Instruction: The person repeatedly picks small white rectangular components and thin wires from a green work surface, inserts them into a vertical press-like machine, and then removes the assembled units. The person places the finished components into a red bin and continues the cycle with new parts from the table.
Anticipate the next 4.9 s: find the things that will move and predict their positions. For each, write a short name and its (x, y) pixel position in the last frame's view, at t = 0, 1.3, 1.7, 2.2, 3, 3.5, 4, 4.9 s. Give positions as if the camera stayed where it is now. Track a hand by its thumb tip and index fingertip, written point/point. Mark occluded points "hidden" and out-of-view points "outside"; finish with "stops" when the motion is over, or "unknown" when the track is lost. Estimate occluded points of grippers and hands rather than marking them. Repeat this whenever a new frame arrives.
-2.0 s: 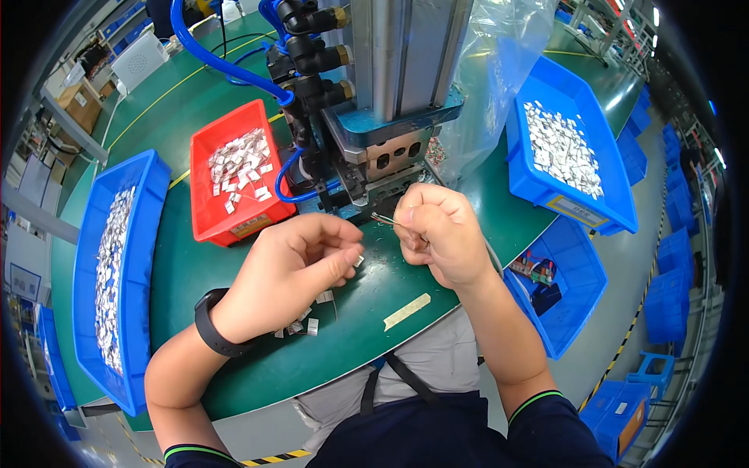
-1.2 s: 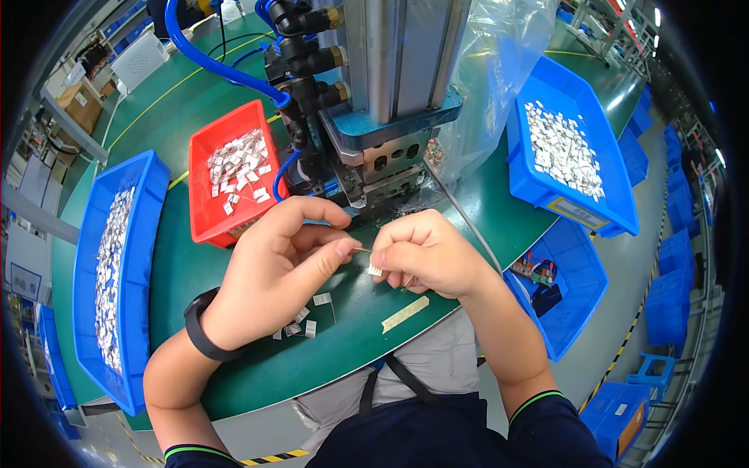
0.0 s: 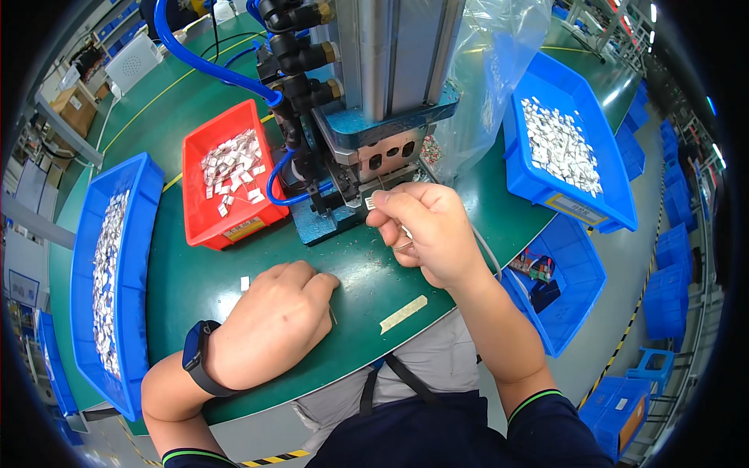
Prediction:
white wired component: hidden (344, 246) (362, 243) (382, 205) (386, 191) (388, 192) (394, 218) (386, 257)
left hand: (319, 307)/(322, 293) (333, 249)/(335, 238) (334, 263)/(325, 227) (350, 305)/(351, 270) (358, 308)/(345, 257) (353, 303)/(346, 266) (355, 302)/(346, 263) (370, 252)/(375, 248)
right hand: (380, 195)/(375, 222) (367, 235)/(367, 241) (365, 231)/(367, 245) (391, 190)/(398, 217) (398, 180)/(404, 203) (400, 183)/(404, 203) (399, 207)/(409, 221) (388, 246)/(398, 247)

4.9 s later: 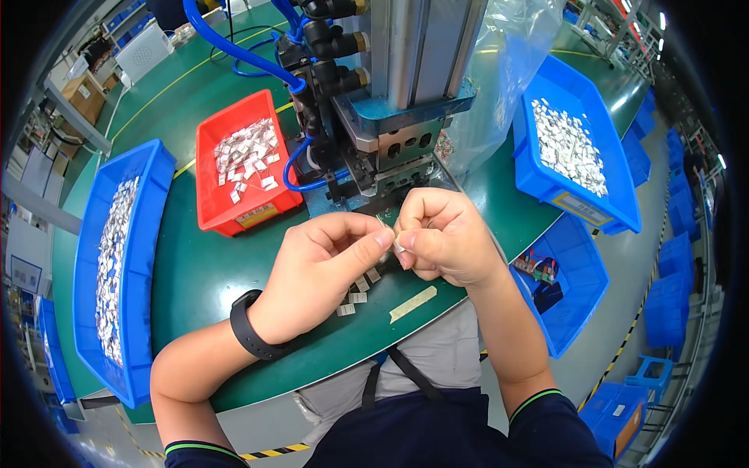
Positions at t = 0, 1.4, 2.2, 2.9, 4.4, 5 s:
white wired component: hidden (380, 254) (404, 185) (400, 181) hidden hidden
white wired component: hidden hidden hidden hidden (371, 221) (388, 225)
left hand: (384, 239)/(389, 236) (376, 239)/(379, 245) (389, 285)/(396, 262) (387, 283)/(395, 262) (371, 235)/(372, 233) (362, 225)/(360, 216)
right hand: (402, 234)/(411, 236) (392, 250)/(388, 260) (411, 182)/(413, 204) (406, 180)/(408, 201) (384, 221)/(381, 225) (385, 225)/(386, 234)

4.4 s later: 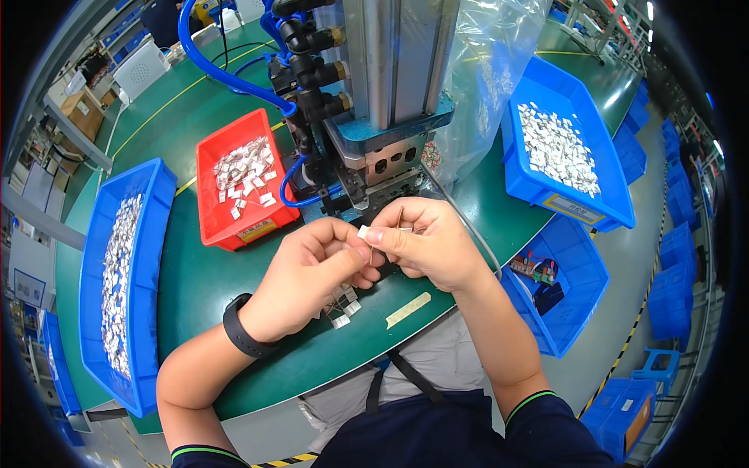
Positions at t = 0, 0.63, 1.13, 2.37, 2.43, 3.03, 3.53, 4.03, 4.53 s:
white wired component: (364, 233) (381, 236) (387, 241) (381, 242) (381, 227) (389, 194) (389, 191) (391, 190) (402, 213)
left hand: (364, 246)/(366, 244) (355, 237)/(353, 228) (336, 221)/(325, 206) (351, 237)/(356, 239) (358, 248)/(356, 246) (370, 290)/(373, 275) (369, 288)/(373, 274) (371, 288)/(374, 275) (342, 293)/(343, 274)
right hand: (375, 232)/(374, 237) (377, 236)/(379, 244) (386, 226)/(389, 240) (383, 230)/(385, 242) (384, 225)/(387, 238) (396, 191)/(399, 209) (399, 186)/(403, 208) (398, 187)/(402, 205) (398, 211)/(399, 219)

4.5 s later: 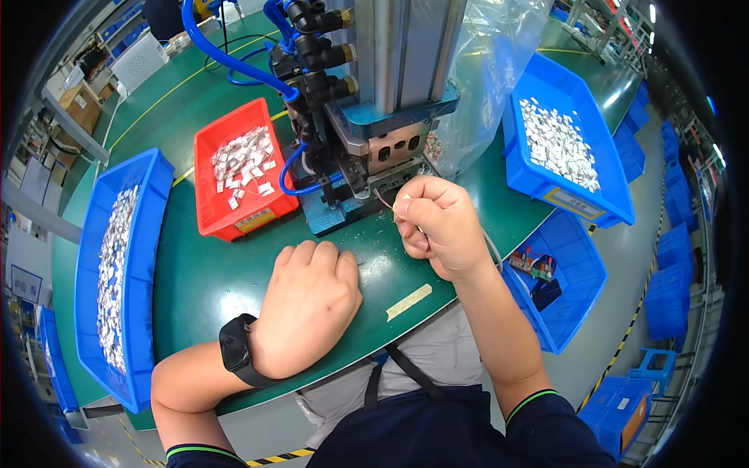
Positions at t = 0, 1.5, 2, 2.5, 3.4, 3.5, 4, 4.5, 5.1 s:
white wired component: hidden (407, 178) (409, 177) (424, 190) hidden hidden hidden hidden hidden
white wired component: hidden hidden hidden hidden (376, 227) (382, 228) (418, 190) (409, 178) (405, 188)
bunch of white components: hidden (436, 209) (435, 208) (435, 219) (435, 222) (435, 222) (435, 224) (429, 207) (430, 216)
left hand: (342, 284)/(343, 265) (390, 294)/(394, 277) (389, 293)/(392, 277) (345, 293)/(347, 270) (365, 230)/(373, 230) (370, 237)/(375, 231) (377, 268)/(376, 256) (377, 291)/(381, 278) (344, 295)/(348, 280)
right hand: (400, 201)/(401, 209) (415, 174)/(417, 193) (415, 172)/(417, 191) (420, 190)/(418, 204) (379, 230)/(383, 236) (382, 232)/(386, 236) (410, 194)/(412, 209) (412, 175)/(413, 194) (412, 186)/(409, 196)

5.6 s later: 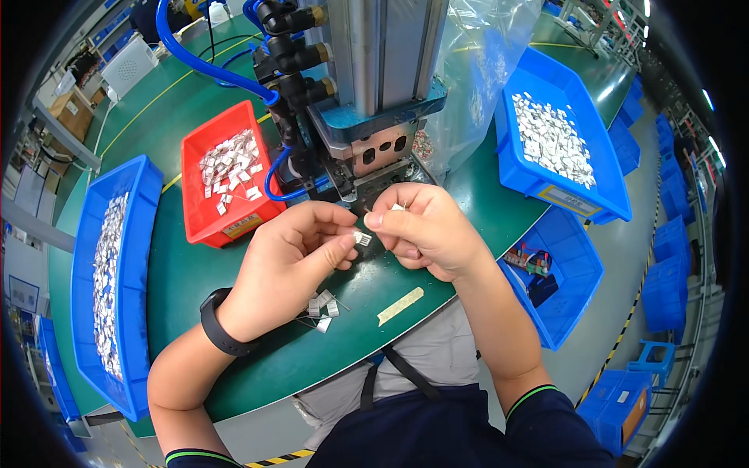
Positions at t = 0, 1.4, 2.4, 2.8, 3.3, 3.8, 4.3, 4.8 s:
white wired component: (362, 239) (386, 199) hidden hidden hidden hidden hidden hidden
white wired component: hidden hidden (359, 245) (358, 248) (358, 247) (364, 243) (369, 252) (383, 203)
bunch of white components: hidden (403, 210) (395, 223) (391, 229) (394, 234) (392, 247) (391, 260) (408, 223)
left hand: (351, 241)/(351, 223) (321, 298)/(323, 289) (347, 247)/(335, 236) (345, 245)/(331, 232) (345, 243)/(338, 230) (330, 234)/(345, 233) (343, 228)/(344, 232) (350, 236)/(357, 240)
right hand: (373, 217)/(379, 223) (393, 182)/(398, 197) (361, 231)/(365, 236) (357, 240)/(364, 241) (359, 241)/(368, 239) (370, 237)/(363, 245) (369, 242)/(367, 251) (392, 197)/(388, 206)

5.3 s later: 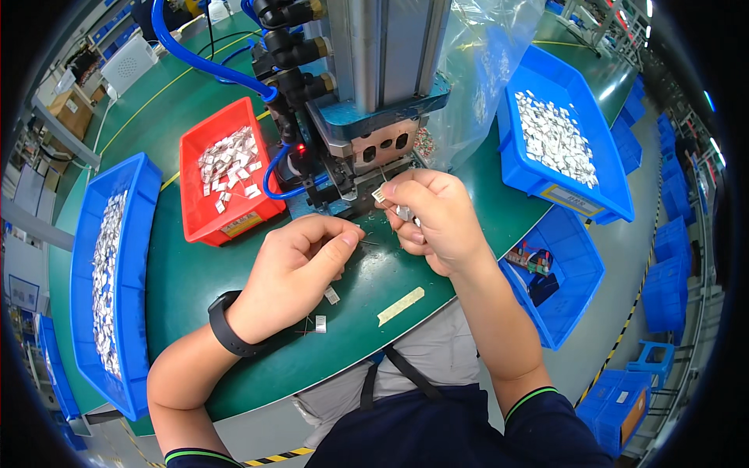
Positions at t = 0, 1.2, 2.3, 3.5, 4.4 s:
white wired component: hidden (354, 227) (378, 198) (379, 207) hidden
bunch of white components: (406, 214) (404, 244) (403, 220) (398, 218) hidden
right hand: (389, 188)/(384, 198) (377, 223)/(386, 235) (387, 189)/(390, 203) (385, 188)/(382, 196) (360, 221)/(364, 230)

